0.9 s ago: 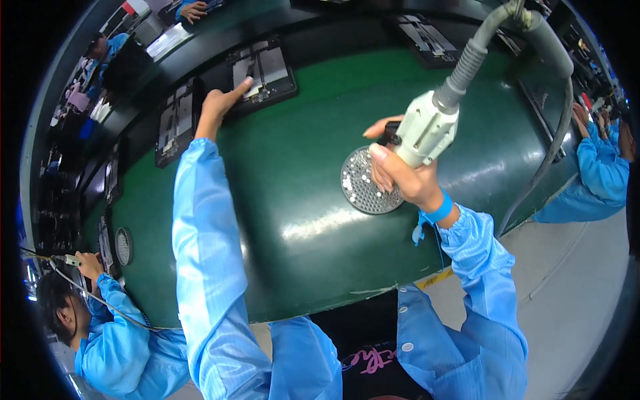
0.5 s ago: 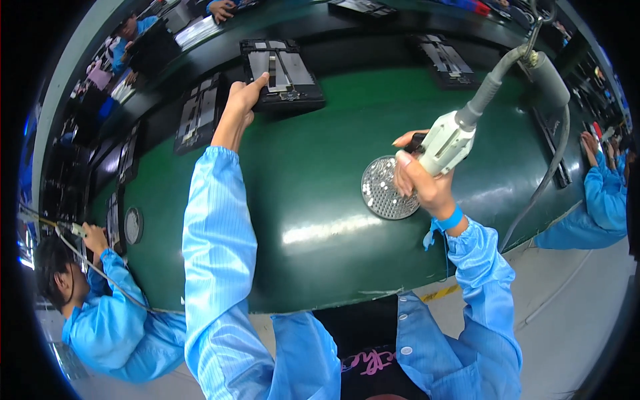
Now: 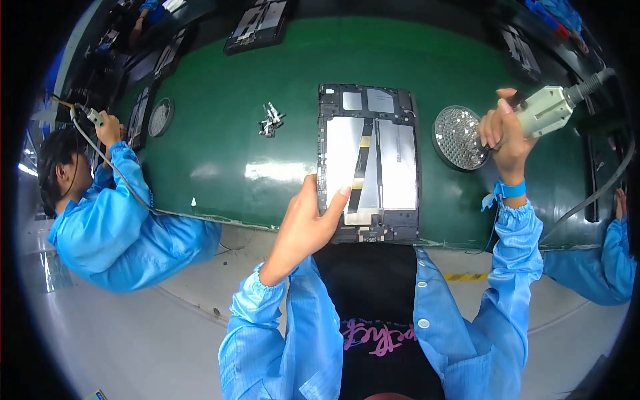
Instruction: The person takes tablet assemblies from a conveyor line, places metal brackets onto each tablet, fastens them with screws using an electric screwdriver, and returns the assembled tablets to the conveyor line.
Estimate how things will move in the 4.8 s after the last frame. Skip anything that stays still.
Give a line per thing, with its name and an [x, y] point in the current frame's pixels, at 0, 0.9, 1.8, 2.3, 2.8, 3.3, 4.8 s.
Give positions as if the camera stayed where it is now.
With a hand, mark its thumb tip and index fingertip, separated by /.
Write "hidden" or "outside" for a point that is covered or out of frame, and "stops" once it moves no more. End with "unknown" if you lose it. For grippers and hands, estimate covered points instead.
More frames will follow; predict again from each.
pale green electric screwdriver: [535, 114] [536, 117] [535, 114] [373, 11] [320, 15] [309, 43] [321, 56]
small metal bracket: hidden [263, 107] [334, 95] [342, 101] [340, 100] [343, 102] hidden
left hand: [345, 189]/[332, 181] [258, 103]/[260, 100] [325, 96]/[330, 91] [331, 100]/[334, 98] [328, 102]/[333, 99] [332, 103]/[335, 107] [330, 102]/[335, 100]
right hand: [503, 104]/[498, 91] [502, 109]/[496, 94] [499, 106]/[494, 91] [329, 32]/[324, 33] [281, 35]/[284, 40] [267, 35]/[268, 38] [286, 52]/[291, 54]

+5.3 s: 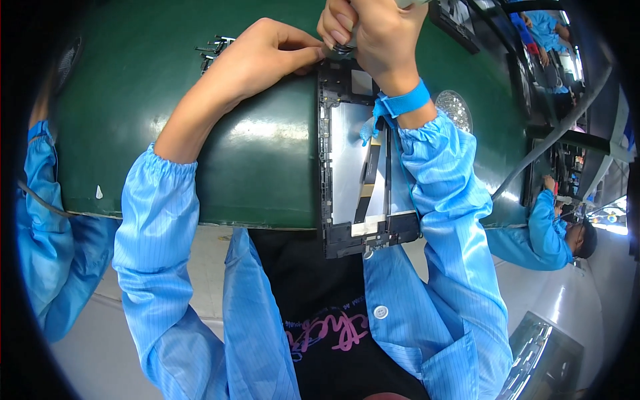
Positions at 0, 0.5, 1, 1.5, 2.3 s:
black tablet assembly with silver panels: [367, 158] [362, 155] outside outside outside
pale green electric screwdriver: [385, 8] outside [535, 35] [547, 110] [525, 124]
left hand: [321, 55]/[320, 53] [361, 261]/[370, 212] [333, 22]/outside outside [377, 63]/[386, 49]
right hand: outside outside [504, 8]/[494, 10] [529, 89]/[522, 84] [497, 103]/[490, 100]

